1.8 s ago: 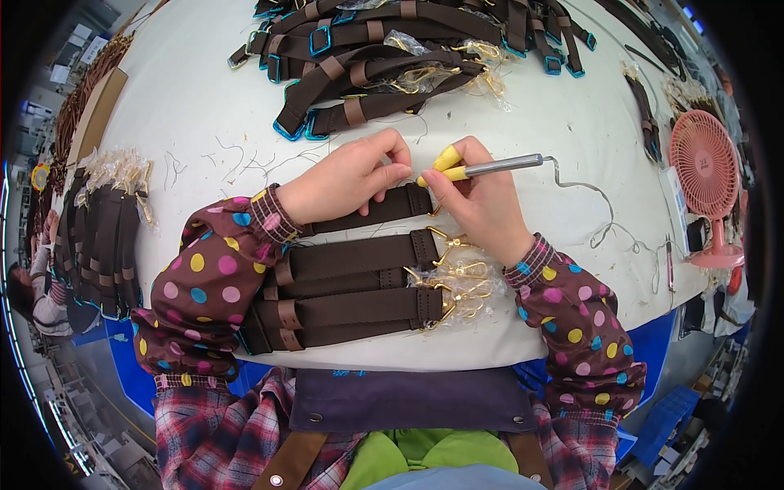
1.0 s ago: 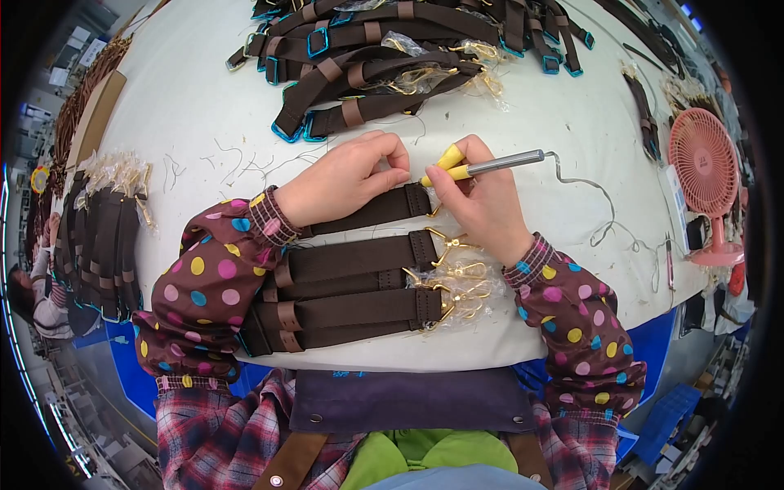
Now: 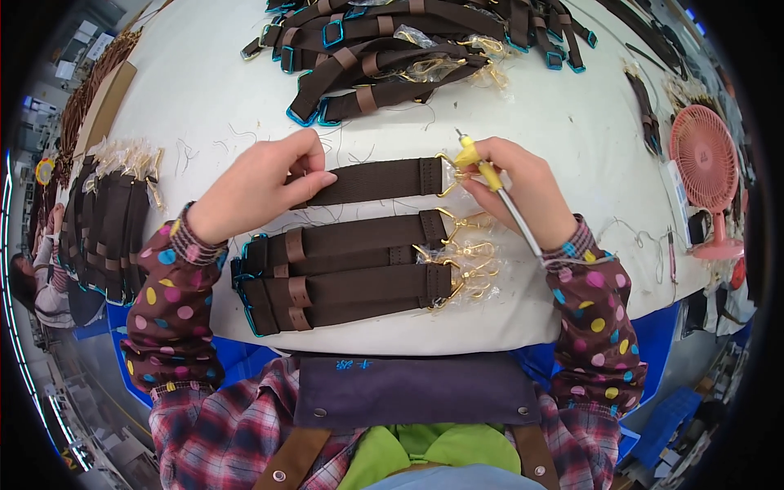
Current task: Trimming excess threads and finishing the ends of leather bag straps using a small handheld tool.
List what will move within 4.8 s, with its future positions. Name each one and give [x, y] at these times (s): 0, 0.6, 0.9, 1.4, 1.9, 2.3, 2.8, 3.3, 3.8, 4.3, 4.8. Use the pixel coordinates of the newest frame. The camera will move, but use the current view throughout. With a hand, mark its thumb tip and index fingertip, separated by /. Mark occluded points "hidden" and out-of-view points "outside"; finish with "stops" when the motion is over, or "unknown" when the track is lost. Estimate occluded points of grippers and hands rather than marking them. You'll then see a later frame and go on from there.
yellow and silver corded thread burner: [500, 192] [522, 236] [546, 226] [558, 211] [551, 202] [553, 204] [549, 228] [551, 229] [555, 217] stops
brown strap with gold clasp: [361, 183] [374, 230] hidden hidden hidden hidden hidden hidden hidden hidden hidden
bunch of brown straps: [352, 271] [357, 271] [356, 262] [250, 242] [94, 212] [87, 209] hidden hidden hidden hidden hidden
loose thread scraps: [306, 181] [306, 181] [306, 181] [306, 181] [306, 181] [306, 181] [318, 203] [331, 224] hidden hidden hidden
left hand: [324, 188]/[308, 176] [342, 305]/[367, 224] [333, 263]/[354, 223] [240, 233]/[245, 194] [83, 215]/[80, 200] [129, 158]/[119, 131] [291, 186]/[285, 148] [387, 203]/[398, 160] [228, 324]/[226, 295] [375, 280]/[393, 233] [405, 111]/[414, 88]
right hand: [468, 188]/[467, 165] [482, 227]/[489, 202] [505, 199]/[508, 183] [527, 189]/[525, 176] [526, 179]/[521, 177] [529, 183]/[525, 179] [521, 205]/[520, 196] [516, 207]/[524, 194] [524, 189]/[525, 175] [532, 183]/[537, 176] [528, 185]/[538, 179]

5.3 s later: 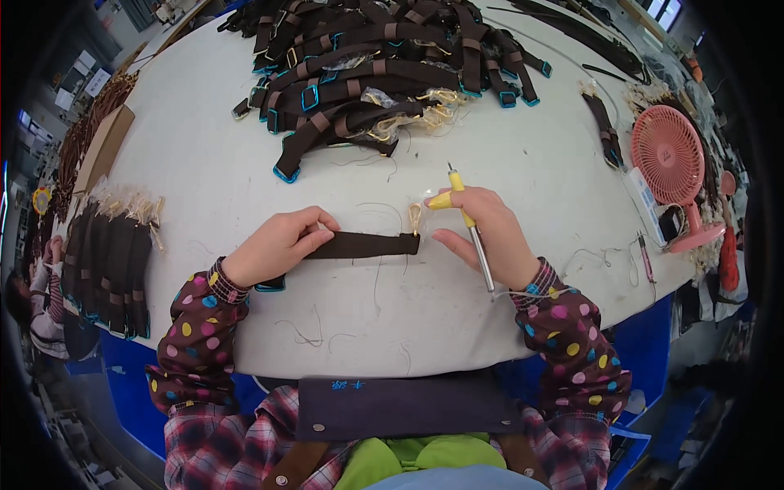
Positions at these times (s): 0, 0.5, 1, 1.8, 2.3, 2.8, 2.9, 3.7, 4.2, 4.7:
yellow and silver corded thread burner: [472, 228] [461, 234] [454, 234] [462, 215] [462, 220] [460, 220] [460, 220] [458, 221] [454, 222] [463, 206]
brown strap with gold clasp and blue buckle: [343, 245] [339, 250] [359, 241] [360, 238] [360, 238] [359, 238] [358, 239] [356, 240] [357, 240] [367, 240]
left hand: [328, 236]/[333, 233] [314, 236]/[320, 223] [387, 253]/[401, 226] [392, 238]/[383, 233] [388, 235]/[382, 231] [389, 234]/[383, 231] [389, 234]/[383, 231] [382, 249]/[381, 238] [386, 238]/[380, 233] [383, 214]/[378, 214]
right hand: [441, 226]/[451, 200] [432, 243]/[438, 221] [433, 242]/[430, 218] [419, 225]/[431, 223] [417, 229]/[436, 222] [415, 230]/[434, 221] [415, 230]/[434, 221] [411, 231]/[428, 224] [409, 231]/[427, 224] [416, 214]/[432, 208]

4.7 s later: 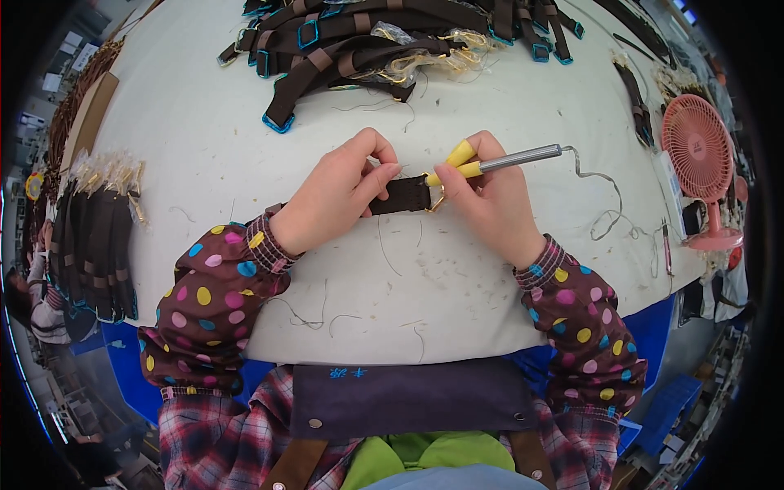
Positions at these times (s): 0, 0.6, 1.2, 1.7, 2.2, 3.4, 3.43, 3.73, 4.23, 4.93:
yellow and silver corded thread burner: [492, 165] [483, 164] [484, 162] [478, 161] [478, 162] [441, 197] [439, 195] [443, 199] [451, 180] [473, 191]
brown strap with gold clasp and blue buckle: [374, 200] [370, 200] [370, 200] [369, 201] [369, 201] [327, 188] [327, 180] [342, 207] [324, 213] [327, 215]
left hand: [394, 169]/[388, 168] [394, 159]/[390, 160] [387, 180]/[380, 171] [396, 170]/[385, 167] [396, 171]/[386, 167] [277, 206]/[265, 183] [267, 202]/[256, 181] [284, 226]/[290, 214] outside unknown
right hand: [435, 171]/[454, 165] [430, 167]/[447, 161] [429, 166]/[447, 162] [425, 167]/[443, 162] [424, 168]/[443, 162] [431, 194]/[429, 175] [427, 192]/[424, 173] [432, 196]/[426, 179] [430, 200]/[431, 178] [446, 184]/[453, 167]

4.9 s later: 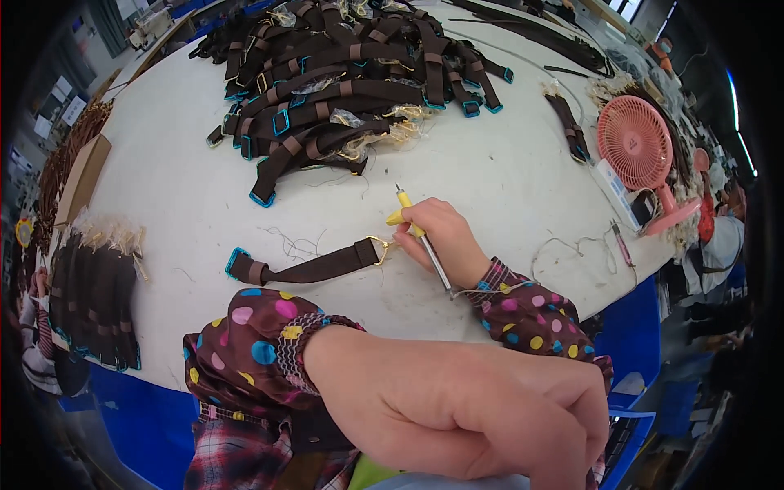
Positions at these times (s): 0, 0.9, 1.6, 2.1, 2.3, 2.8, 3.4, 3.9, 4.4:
left hand: [536, 443]/outside [525, 469]/outside outside outside [569, 489]/outside outside outside outside outside

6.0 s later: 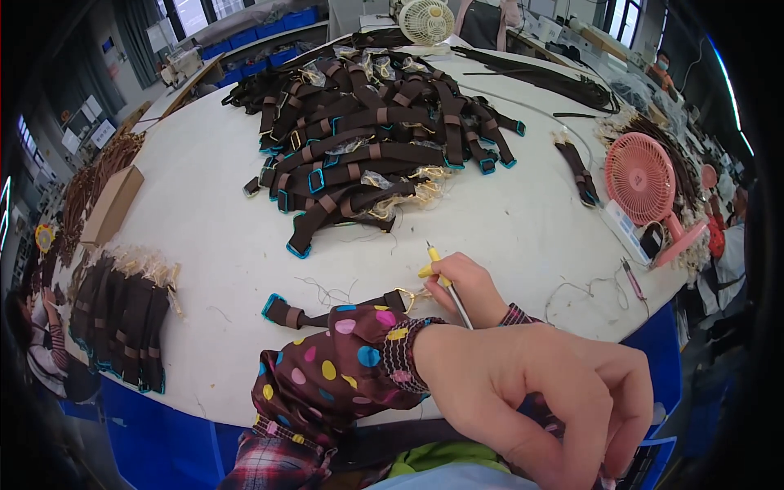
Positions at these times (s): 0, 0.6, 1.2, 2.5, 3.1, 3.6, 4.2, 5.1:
left hand: [520, 484]/outside [579, 461]/outside [599, 435]/[598, 461] [559, 476]/outside [521, 459]/outside [549, 480]/outside outside outside

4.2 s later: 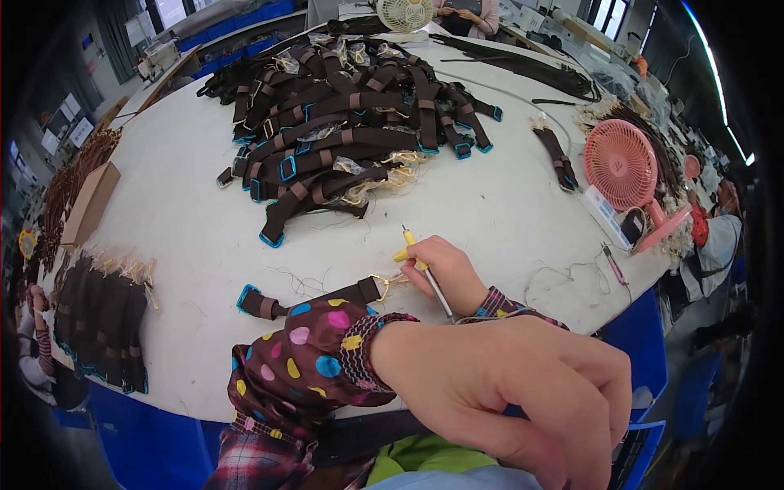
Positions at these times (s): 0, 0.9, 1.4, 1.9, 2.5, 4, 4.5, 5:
yellow and silver corded thread burner: [426, 272] [424, 272] [423, 272] [421, 272] [428, 272] [417, 272] [423, 273] [410, 236]
brown strap with gold clasp and blue buckle: [312, 304] [315, 301] [312, 302] [309, 305] [316, 304] [313, 307] [331, 295] [323, 304]
left hand: [550, 479]/outside outside [511, 486]/[518, 475] outside outside outside/[451, 466] [370, 315]/[384, 294] [352, 298]/[348, 279]
right hand: [406, 269]/[407, 257] [405, 270]/[406, 258] [404, 270]/[406, 258] [402, 271]/[404, 258] [410, 272]/[410, 257] [400, 270]/[399, 259] [407, 268]/[404, 254] [372, 253]/[372, 252]

